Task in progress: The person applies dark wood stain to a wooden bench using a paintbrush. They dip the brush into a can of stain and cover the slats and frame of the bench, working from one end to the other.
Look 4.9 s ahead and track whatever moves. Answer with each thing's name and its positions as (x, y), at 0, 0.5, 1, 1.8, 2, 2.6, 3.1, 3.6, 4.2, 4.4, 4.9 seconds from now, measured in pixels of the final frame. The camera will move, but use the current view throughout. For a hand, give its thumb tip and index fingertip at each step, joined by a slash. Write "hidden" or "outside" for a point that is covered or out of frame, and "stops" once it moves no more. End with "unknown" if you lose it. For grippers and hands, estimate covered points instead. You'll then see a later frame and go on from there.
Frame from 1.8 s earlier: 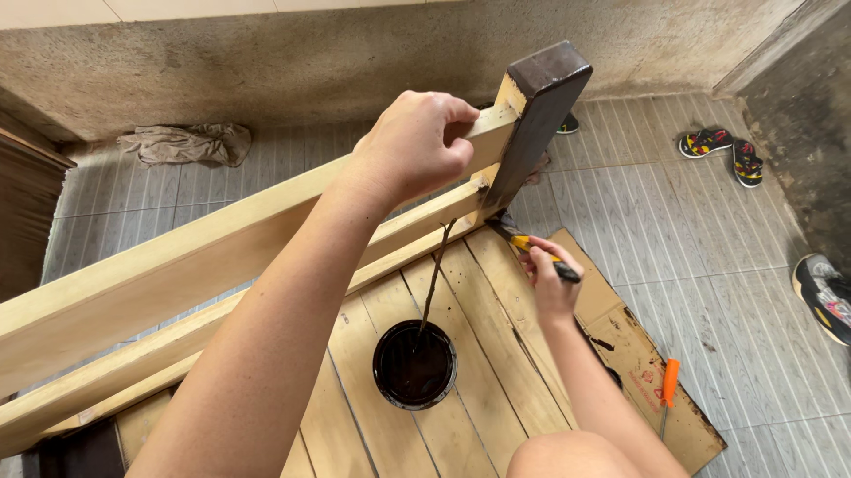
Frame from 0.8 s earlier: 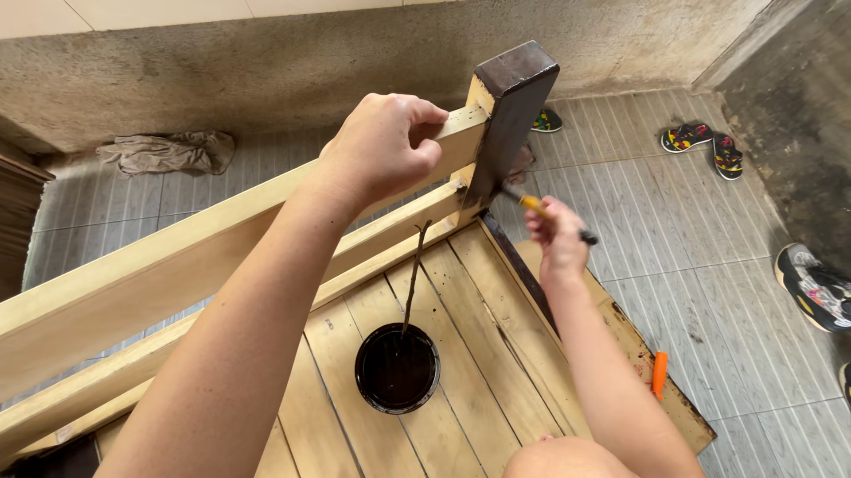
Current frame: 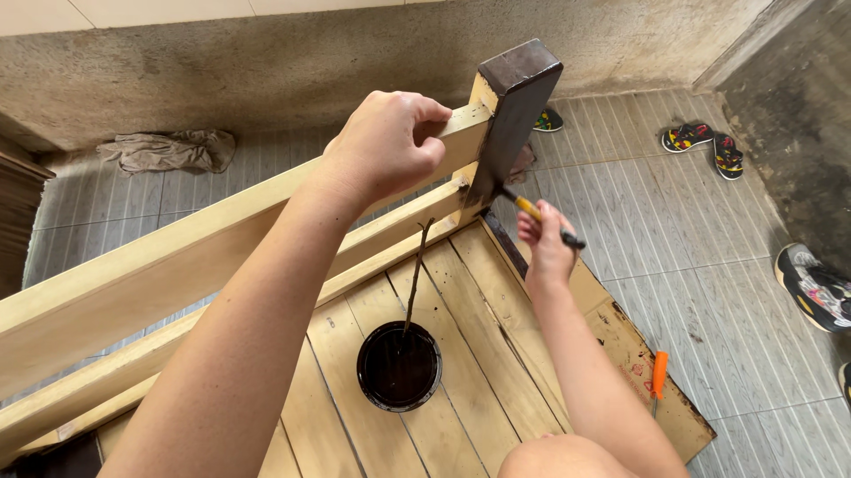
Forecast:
paintbrush with yellow and black handle: (528, 208) (534, 200) (565, 171) (539, 157) (600, 136) (633, 107) (589, 174) (500, 230) (535, 210) (520, 220) (534, 203)
right hand: (549, 206)/(541, 204) (564, 197)/(548, 196) (603, 175)/(581, 168) (567, 160)/(555, 148) (631, 167)/(617, 141) (660, 114)/(638, 104) (609, 205)/(607, 184) (505, 237)/(505, 226) (547, 222)/(542, 212) (529, 222)/(527, 215) (544, 216)/(541, 206)

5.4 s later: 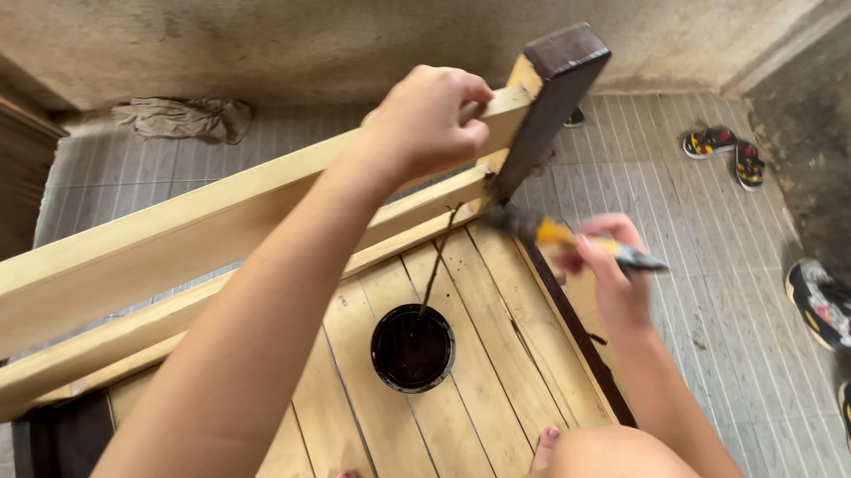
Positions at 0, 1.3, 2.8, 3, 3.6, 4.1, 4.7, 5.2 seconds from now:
paintbrush with yellow and black handle: (555, 232) (480, 330) (474, 361) (490, 342) (494, 317) (560, 267) (570, 221) (551, 234)
left hand: (470, 122)/(485, 101) (485, 121)/(493, 132) (479, 127)/(483, 139) (482, 128)/(488, 140) (477, 129)/(481, 138) (474, 130)/(487, 119) (483, 130)/(498, 110) (494, 131)/(507, 111)
right hand: (584, 241)/(587, 232) (493, 337)/(499, 321) (532, 373)/(482, 371) (515, 355)/(495, 334) (515, 312)/(516, 300) (593, 280)/(593, 271) (591, 238)/(598, 241) (562, 239)/(571, 245)

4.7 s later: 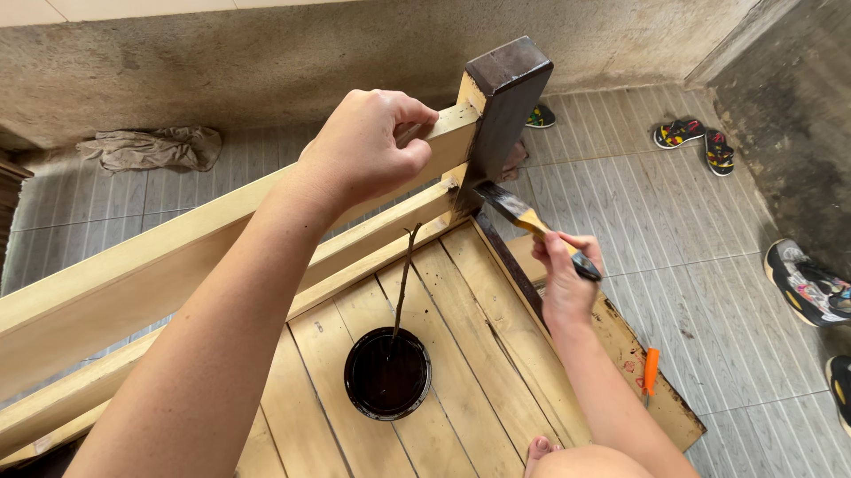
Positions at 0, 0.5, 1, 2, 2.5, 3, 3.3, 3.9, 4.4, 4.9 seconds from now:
paintbrush with yellow and black handle: (531, 223) (516, 236) (510, 219) (511, 228) (499, 238) (494, 231) (503, 236) (496, 240) (503, 247) (492, 240)
left hand: (414, 146)/(431, 123) (425, 146)/(440, 124) (430, 144)/(444, 125) (424, 144)/(440, 123) (421, 141)/(437, 124) (428, 139)/(443, 122) stops
right hand: (552, 238)/(560, 241) (526, 241)/(536, 246) (519, 225)/(529, 232) (524, 229)/(531, 238) (509, 246)/(507, 242) (500, 236)/(499, 237) (518, 240)/(515, 238) (509, 244)/(507, 242) (528, 243)/(511, 247) (516, 236)/(503, 238)

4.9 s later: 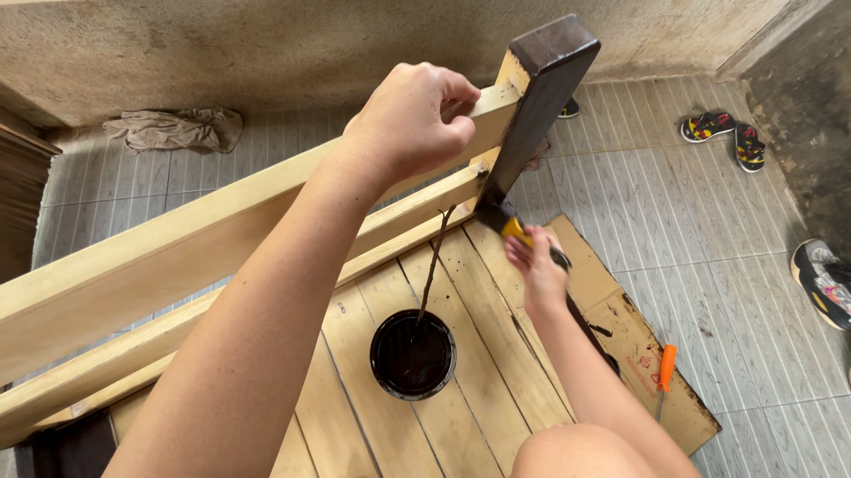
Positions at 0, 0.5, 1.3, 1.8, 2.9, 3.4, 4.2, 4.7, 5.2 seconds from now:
paintbrush with yellow and black handle: (513, 230) (506, 218) (530, 228) (538, 208) (508, 233) (616, 144) (613, 146) (712, 58) (506, 236)
left hand: (457, 122)/(473, 105) (453, 122)/(471, 106) (455, 124)/(472, 106) (451, 123)/(469, 104) (455, 121)/(469, 101) (452, 123)/(468, 101) (455, 122)/(468, 102) (442, 141)/(443, 125) (459, 135)/(450, 133)
right hand: (539, 227)/(525, 229) (519, 224)/(520, 218) (549, 236)/(544, 235) (566, 225)/(559, 216) (529, 239)/(522, 236) (649, 168)/(641, 161) (651, 164)/(643, 159) (833, 10)/(756, 46) (543, 242)/(527, 241)

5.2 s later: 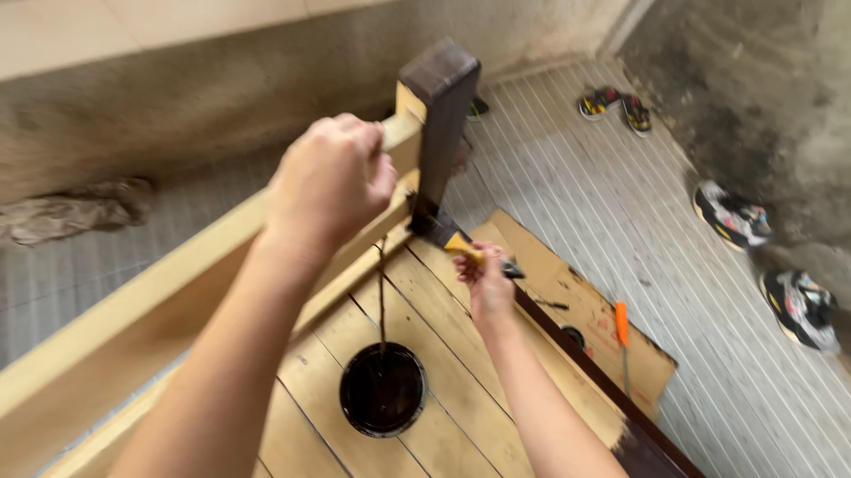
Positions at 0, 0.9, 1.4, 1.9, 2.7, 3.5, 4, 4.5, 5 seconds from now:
paintbrush with yellow and black handle: (459, 244) (458, 223) (437, 236) (428, 238) (442, 235) (445, 221) (421, 247) (405, 252) (441, 231)
left hand: (386, 158)/(377, 158) (389, 151)/(375, 156) (392, 150)/(377, 153) (391, 148)/(376, 156) (396, 151)/(381, 158) (399, 148)/(382, 154) stops
right hand: (496, 242)/(481, 244) (468, 223)/(466, 227) (441, 239)/(440, 244) (441, 231)/(440, 238) (455, 232)/(454, 237) (457, 217)/(455, 224) (432, 232)/(428, 237) (413, 246)/(416, 250) (431, 231)/(434, 237)

